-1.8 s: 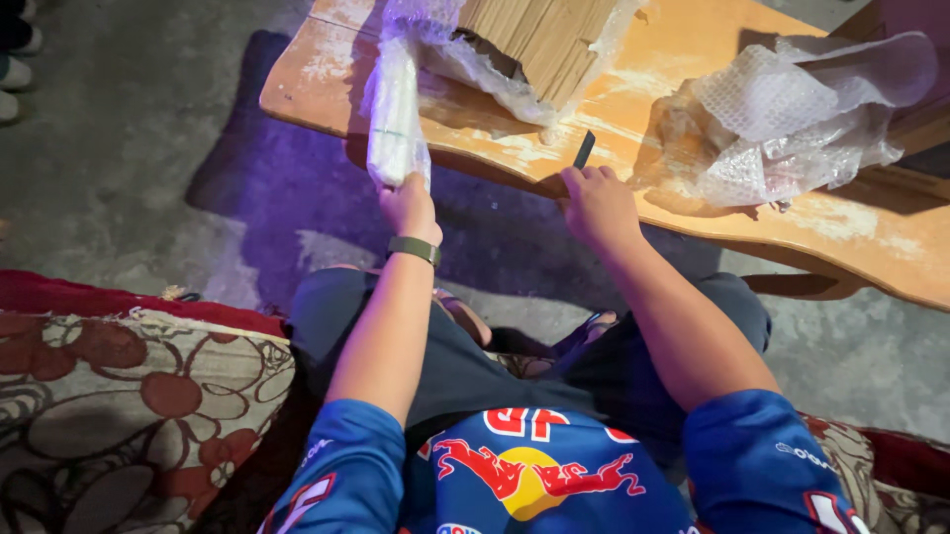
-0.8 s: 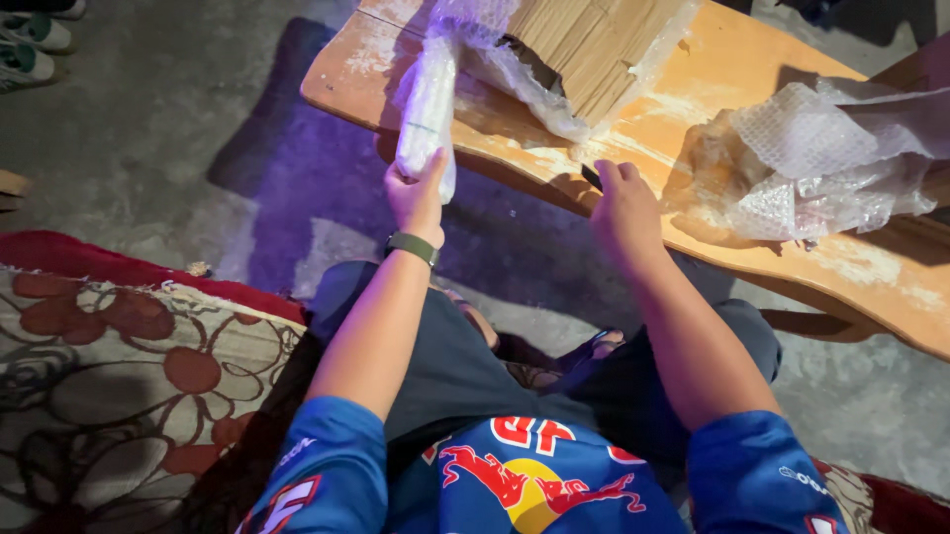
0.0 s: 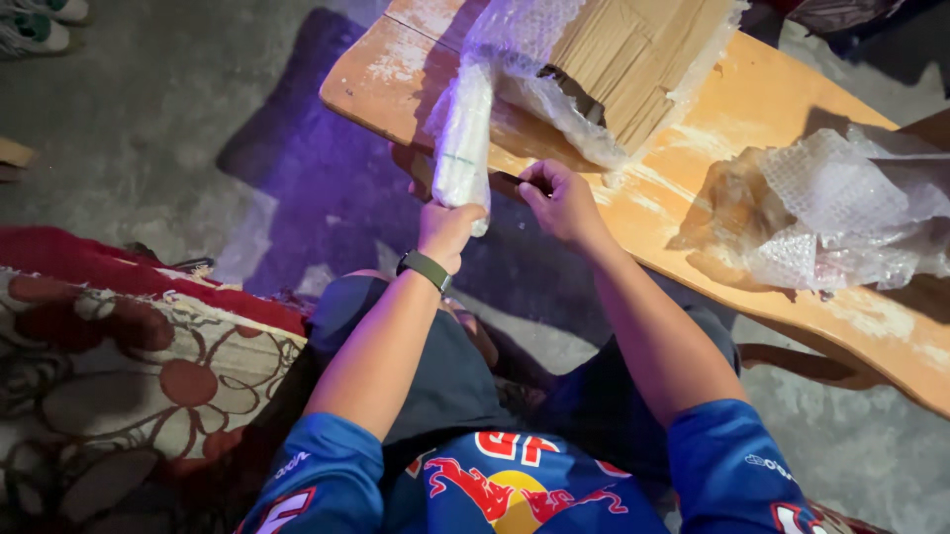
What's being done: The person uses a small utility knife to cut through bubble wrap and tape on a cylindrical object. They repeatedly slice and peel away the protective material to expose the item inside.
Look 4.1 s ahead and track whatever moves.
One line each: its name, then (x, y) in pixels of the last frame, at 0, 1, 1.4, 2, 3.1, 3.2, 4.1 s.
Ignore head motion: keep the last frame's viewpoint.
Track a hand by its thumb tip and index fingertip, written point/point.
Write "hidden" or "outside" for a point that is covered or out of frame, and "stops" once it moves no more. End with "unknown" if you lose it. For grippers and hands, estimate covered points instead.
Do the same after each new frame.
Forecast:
black utility knife blade: (512, 179) (501, 175) hidden hidden hidden hidden (569, 167)
plastic-wrapped bundle of white rods: (466, 136) (471, 139) (468, 137) (465, 136) (466, 137) (465, 137) (494, 158)
left hand: (483, 209)/(475, 189) (488, 214)/(484, 203) (483, 214)/(479, 204) (477, 216)/(476, 203) (468, 217)/(464, 209) (467, 217)/(460, 206) (508, 243)/(513, 218)
right hand: (521, 187)/(525, 181) (510, 200)/(512, 193) (516, 201)/(518, 196) (496, 207)/(498, 198) (490, 208)/(491, 200) (493, 210)/(493, 201) (569, 182)/(576, 171)

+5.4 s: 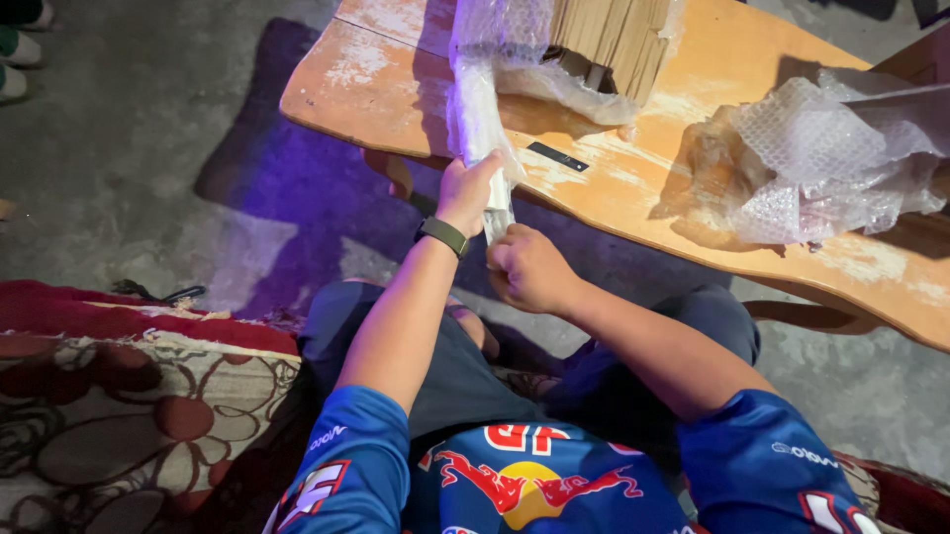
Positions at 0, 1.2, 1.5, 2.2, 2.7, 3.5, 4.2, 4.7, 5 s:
black utility knife blade: (557, 156) (546, 147) (558, 151) (558, 151) (555, 154) (607, 206) (537, 192) (536, 203) (535, 193)
plastic-wrapped bundle of white rods: (481, 128) (476, 128) (482, 127) (484, 128) (491, 141) (537, 143) (534, 140) stops
left hand: (498, 153)/(499, 151) (448, 184)/(447, 181) (468, 184)/(472, 182) (477, 198)/(460, 200) (493, 196)/(484, 177) (524, 204)/(522, 202) stops
right hand: (496, 277)/(507, 274) (548, 181)/(557, 152) (505, 224)/(487, 180) (495, 213)/(487, 184) (585, 186)/(582, 159) (624, 220)/(631, 219) (559, 233)/(546, 213) (553, 225)/(554, 205) (551, 227)/(549, 211)

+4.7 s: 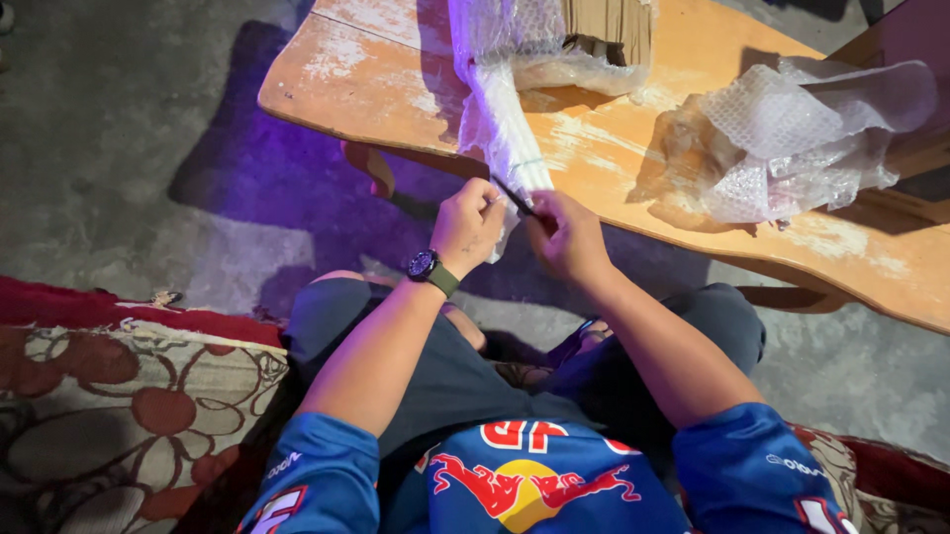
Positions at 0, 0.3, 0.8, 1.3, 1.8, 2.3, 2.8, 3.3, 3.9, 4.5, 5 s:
black utility knife blade: (514, 197) (512, 187) (499, 185) (494, 195) (533, 229) (500, 184) hidden hidden (488, 165) hidden hidden
plastic-wrapped bundle of white rods: (508, 131) (508, 131) (500, 132) (495, 133) (500, 137) (499, 127) (495, 135) (495, 135) (496, 122) stops
left hand: (503, 200)/(491, 201) (499, 198)/(495, 201) (499, 200)/(495, 203) (493, 197)/(492, 201) (479, 196)/(477, 197) (479, 186)/(476, 188) (473, 185)/(472, 185) (467, 183)/(466, 183) (461, 186)/(466, 167) (463, 185)/(465, 185) (461, 195)/(459, 201)
right hand: (532, 218)/(532, 199) (530, 221)/(527, 205) (519, 221)/(512, 203) (510, 222)/(504, 208) (550, 247)/(541, 226) (504, 203)/(514, 195) (511, 228)/(518, 220) (500, 214)/(504, 207) (500, 183)/(509, 180) (484, 193)/(471, 175) (484, 195)/(485, 195)

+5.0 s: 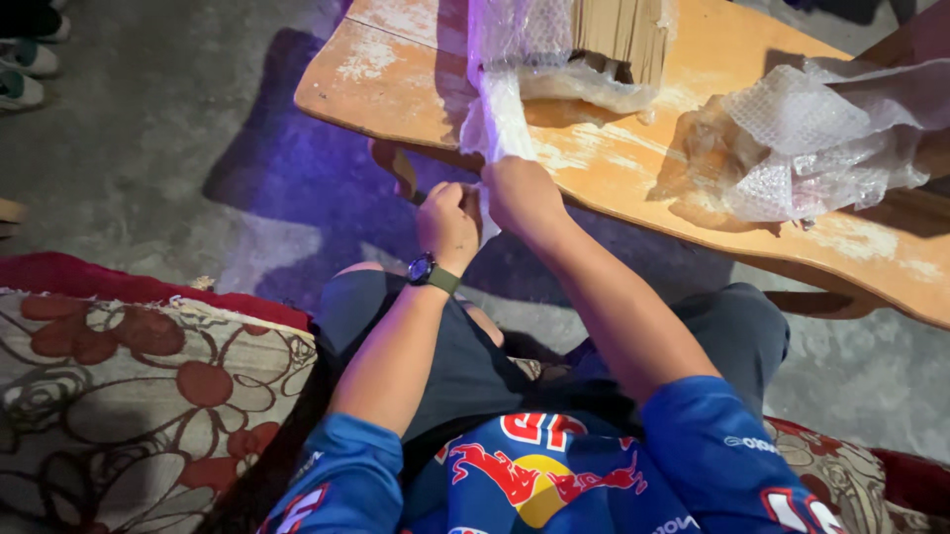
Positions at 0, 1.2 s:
plastic-wrapped bundle of white rods: (503, 122) (531, 150)
left hand: (473, 190)/(471, 196) (500, 209)/(499, 212)
right hand: (495, 191)/(496, 191) (530, 223)/(530, 217)

